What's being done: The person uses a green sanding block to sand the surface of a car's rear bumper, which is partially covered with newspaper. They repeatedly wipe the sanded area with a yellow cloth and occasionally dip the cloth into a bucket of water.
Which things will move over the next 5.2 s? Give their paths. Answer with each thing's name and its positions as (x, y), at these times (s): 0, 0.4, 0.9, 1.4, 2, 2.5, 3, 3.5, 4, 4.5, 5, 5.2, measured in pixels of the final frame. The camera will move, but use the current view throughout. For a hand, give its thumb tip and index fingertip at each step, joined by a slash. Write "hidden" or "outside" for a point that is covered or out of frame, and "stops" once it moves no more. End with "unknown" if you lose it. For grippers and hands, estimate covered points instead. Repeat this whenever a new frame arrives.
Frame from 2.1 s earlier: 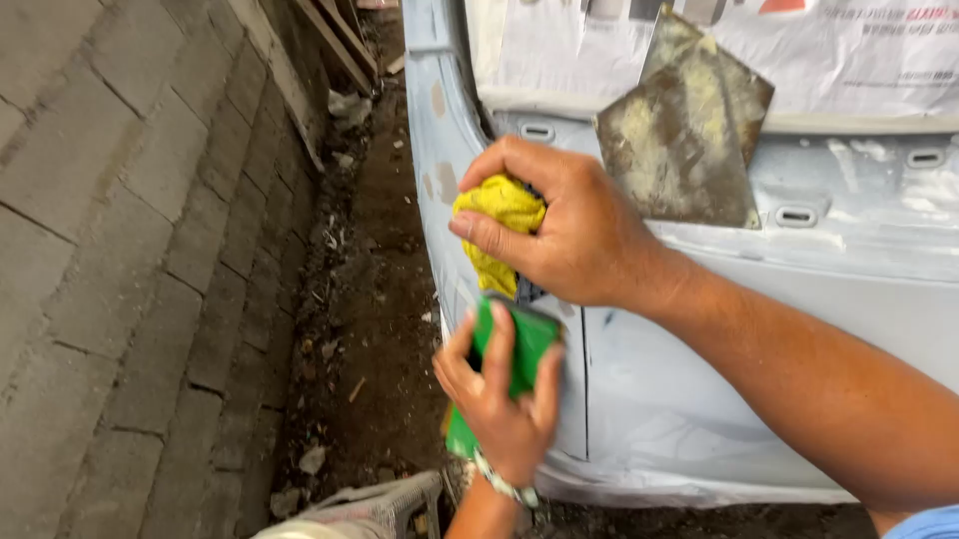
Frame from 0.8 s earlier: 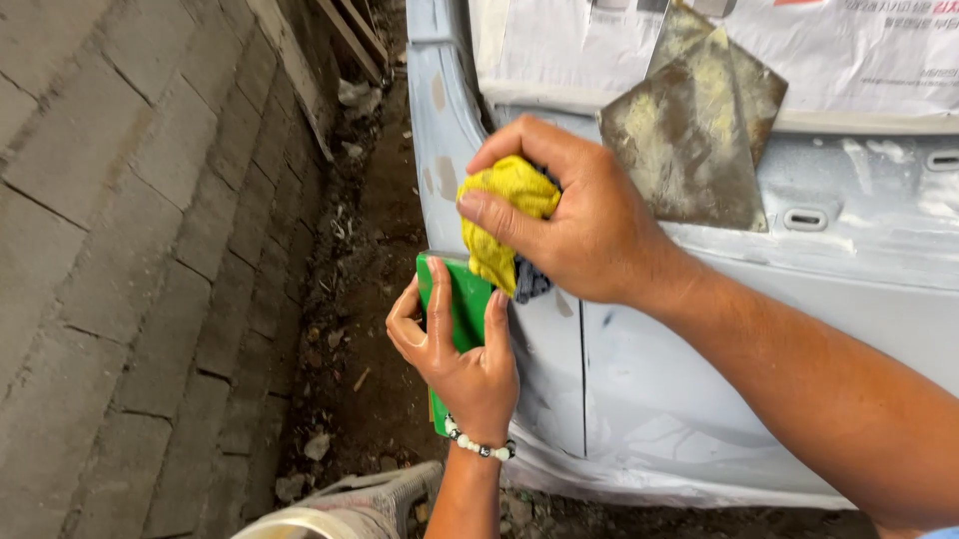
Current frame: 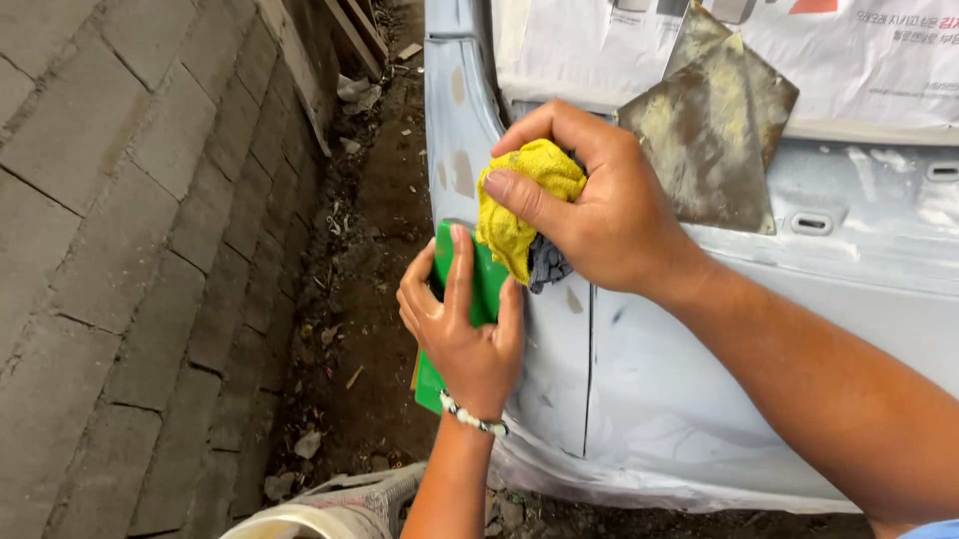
green sanding block with sandpaper: (462, 317) (482, 349) (473, 326) (479, 332) (473, 329) (468, 321) (479, 346) (487, 360) (474, 332) (419, 417) (377, 509) (380, 523)
yellow and grey cloth: (530, 210) (537, 216) (549, 195) (563, 187) (561, 193) (561, 192) (558, 199) (555, 199) (554, 203) (506, 266) (532, 319) (541, 340)
left hand: (513, 281)/(460, 230) (542, 315)/(492, 265) (554, 320)/(533, 280) (567, 345)/(567, 289) (560, 362)/(579, 313) (553, 353)/(578, 307) (557, 379)/(591, 344) (577, 405)/(601, 358) (556, 355)/(569, 301) (486, 412)/(460, 355) (437, 491)/(397, 435) (440, 509)/(401, 449)
right hand: (493, 183)/(505, 161) (501, 188)/(511, 169) (521, 160)/(527, 146) (547, 140)/(547, 129) (541, 150)/(542, 137) (539, 150)/(540, 138) (530, 163)/(535, 146) (527, 162)/(532, 142) (528, 164)/(529, 150) (485, 267)/(500, 237) (536, 451)/(531, 442) (522, 362)/(506, 337)

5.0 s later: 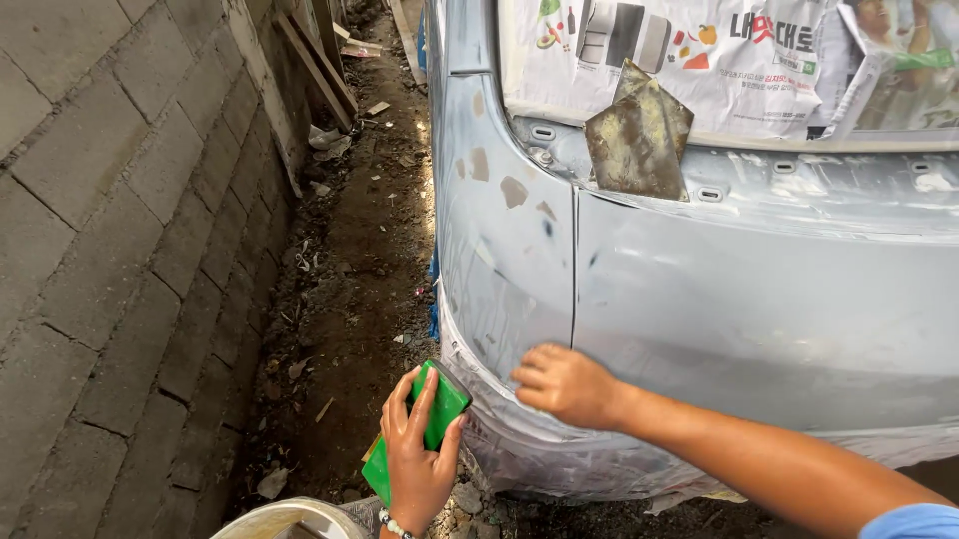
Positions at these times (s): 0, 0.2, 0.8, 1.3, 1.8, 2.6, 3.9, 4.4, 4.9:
green sanding block with sandpaper: (417, 431) (420, 441) (453, 417) (484, 374) (475, 369) (485, 300) (512, 317) (515, 312) (520, 307)
yellow and grey cloth: (539, 273) (546, 288) (547, 307) (558, 322) (561, 317) (601, 242) (607, 233) (605, 239) (617, 237)
left hand: (462, 419)/(432, 371) (466, 431)/(437, 380) (497, 407)/(466, 357) (525, 367)/(493, 320) (519, 367)/(490, 318) (535, 276)/(501, 237) (554, 285)/(510, 252) (560, 279)/(518, 243) (564, 273)/(523, 238)
right hand: (535, 394)/(531, 388) (531, 307)/(520, 286) (550, 325)/(536, 286) (554, 341)/(552, 312) (555, 337)/(555, 309) (590, 250)/(586, 231) (592, 237)/(591, 215) (589, 241)/(588, 220) (595, 243)/(597, 221)

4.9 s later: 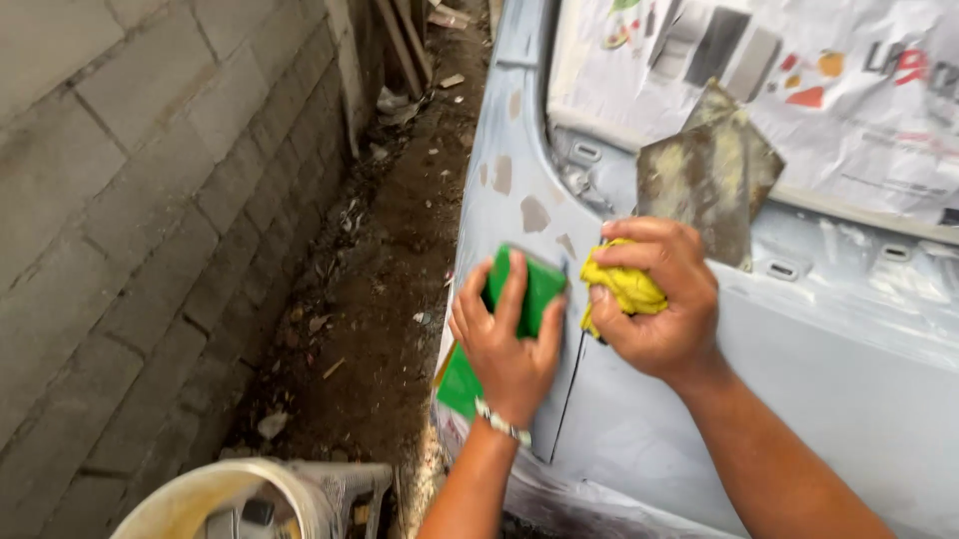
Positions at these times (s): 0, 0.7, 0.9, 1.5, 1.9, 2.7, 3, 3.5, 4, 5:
green sanding block with sandpaper: (501, 332) (427, 352) (424, 365) (447, 351) (486, 375) (549, 392) (535, 394) (531, 392) (541, 391) (421, 440)
yellow and grey cloth: (623, 281) (537, 299) (520, 303) (614, 305) (603, 394) (659, 345) (658, 346) (652, 347) (656, 350) (536, 317)
left hand: (560, 303)/(519, 255) (462, 314)/(416, 275) (466, 339)/(421, 292) (497, 336)/(459, 282) (542, 364)/(509, 309) (613, 409)/(589, 360) (604, 411)/(585, 362) (598, 408)/(581, 358) (611, 416)/(594, 367) (462, 446)/(416, 383)
right hand: (596, 281)/(602, 258) (514, 388)/(498, 363) (525, 308)/(507, 273) (588, 338)/(583, 289) (588, 403)/(573, 377) (646, 350)/(651, 311) (644, 346)/(652, 307) (639, 348)/(649, 311) (641, 351)/(654, 314) (538, 337)/(517, 280)

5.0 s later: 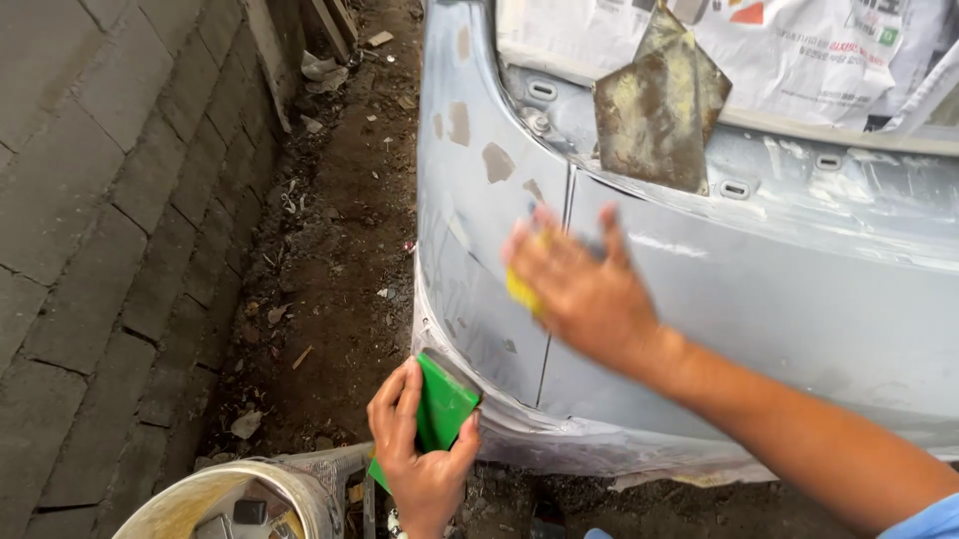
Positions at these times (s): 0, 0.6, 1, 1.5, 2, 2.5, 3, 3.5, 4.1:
green sanding block with sandpaper: (429, 419) (488, 274) (474, 224) (497, 258) (516, 264) (498, 244) (513, 268) (535, 302) (538, 300)
yellow and grey cloth: (527, 280) (624, 103) (599, 129) (598, 131) (599, 128) (601, 121) (597, 129) (601, 134) (599, 138)
left hand: (470, 419)/(415, 363) (553, 244)/(513, 189) (538, 191)/(494, 133) (556, 218)/(503, 163) (556, 205)/(493, 163) (524, 166)/(462, 137) (541, 195)/(482, 163) (568, 233)/(511, 200) (573, 249)/(516, 210)
right hand: (531, 300)/(504, 245) (601, 100)/(612, 58) (575, 126)/(577, 83) (574, 125)/(575, 84) (574, 123)/(573, 86) (574, 120)/(571, 87) stops

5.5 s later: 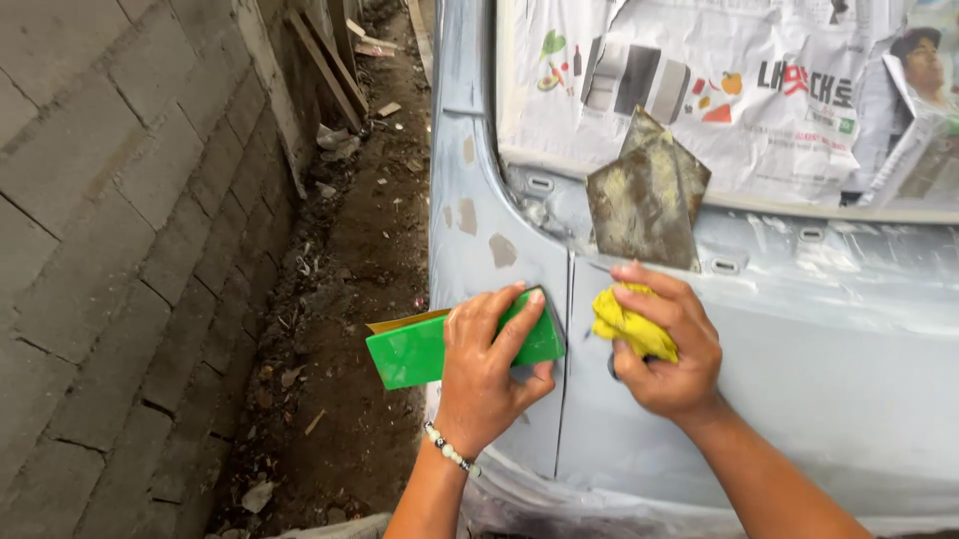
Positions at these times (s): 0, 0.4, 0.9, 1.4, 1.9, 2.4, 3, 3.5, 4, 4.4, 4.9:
green sanding block with sandpaper: (465, 340) (462, 318) (464, 306) (463, 305) (445, 324) (421, 375) (443, 274) (465, 288) (472, 300) (461, 284) (477, 302)
yellow and grey cloth: (632, 323) (629, 331) (631, 336) (631, 339) (560, 343) (474, 331) (584, 231) (579, 224) stops
left hand: (541, 362)/(539, 295) (542, 335)/(534, 271) (534, 337)/(538, 276) (539, 337)/(539, 268) (480, 337)/(443, 272) (451, 386)/(410, 326) (506, 244)/(454, 190) (516, 253)/(464, 208) (524, 268)/(472, 221) (511, 249)/(463, 200) (531, 272)/(481, 224)
right hand: (623, 331)/(622, 290) (619, 340)/(621, 303) (618, 349)/(621, 309) (620, 357)/(619, 316) (568, 356)/(556, 305) (493, 340)/(461, 294) (571, 241)/(571, 197) (564, 230)/(554, 190) stops

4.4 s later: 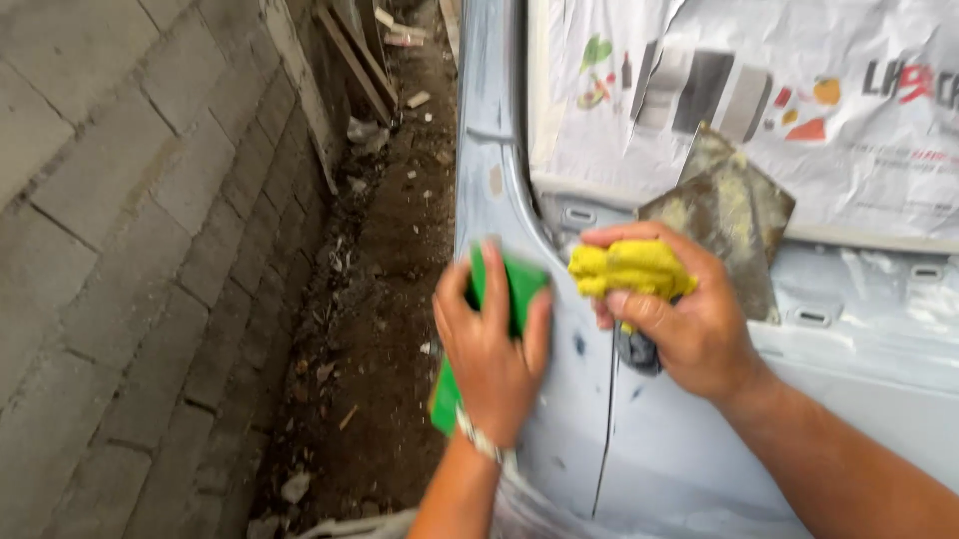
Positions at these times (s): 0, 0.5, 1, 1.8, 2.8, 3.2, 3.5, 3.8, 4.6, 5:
green sanding block with sandpaper: (489, 341) (508, 369) (486, 334) (475, 316) (499, 384) (484, 344) (478, 318) (469, 307) (472, 325) (408, 326)
yellow and grey cloth: (631, 281) (637, 278) (632, 279) (632, 277) (633, 281) (628, 285) (627, 276) (627, 273) (619, 283) (593, 293)
left hand: (547, 297)/(491, 245) (572, 330)/(514, 277) (541, 283)/(481, 232) (519, 266)/(460, 220) (553, 346)/(494, 297) (541, 293)/(480, 241) (536, 276)/(473, 227) (516, 242)/(451, 196) (528, 278)/(471, 227) (452, 274)/(395, 231)
right hand: (616, 288)/(594, 237) (616, 291)/(600, 236) (610, 296)/(593, 243) (607, 292)/(591, 239) (614, 288)/(600, 234) (609, 294)/(593, 241) (606, 292)/(590, 238) (605, 290)/(590, 236) (599, 292)/(584, 238) (569, 310)/(560, 250)

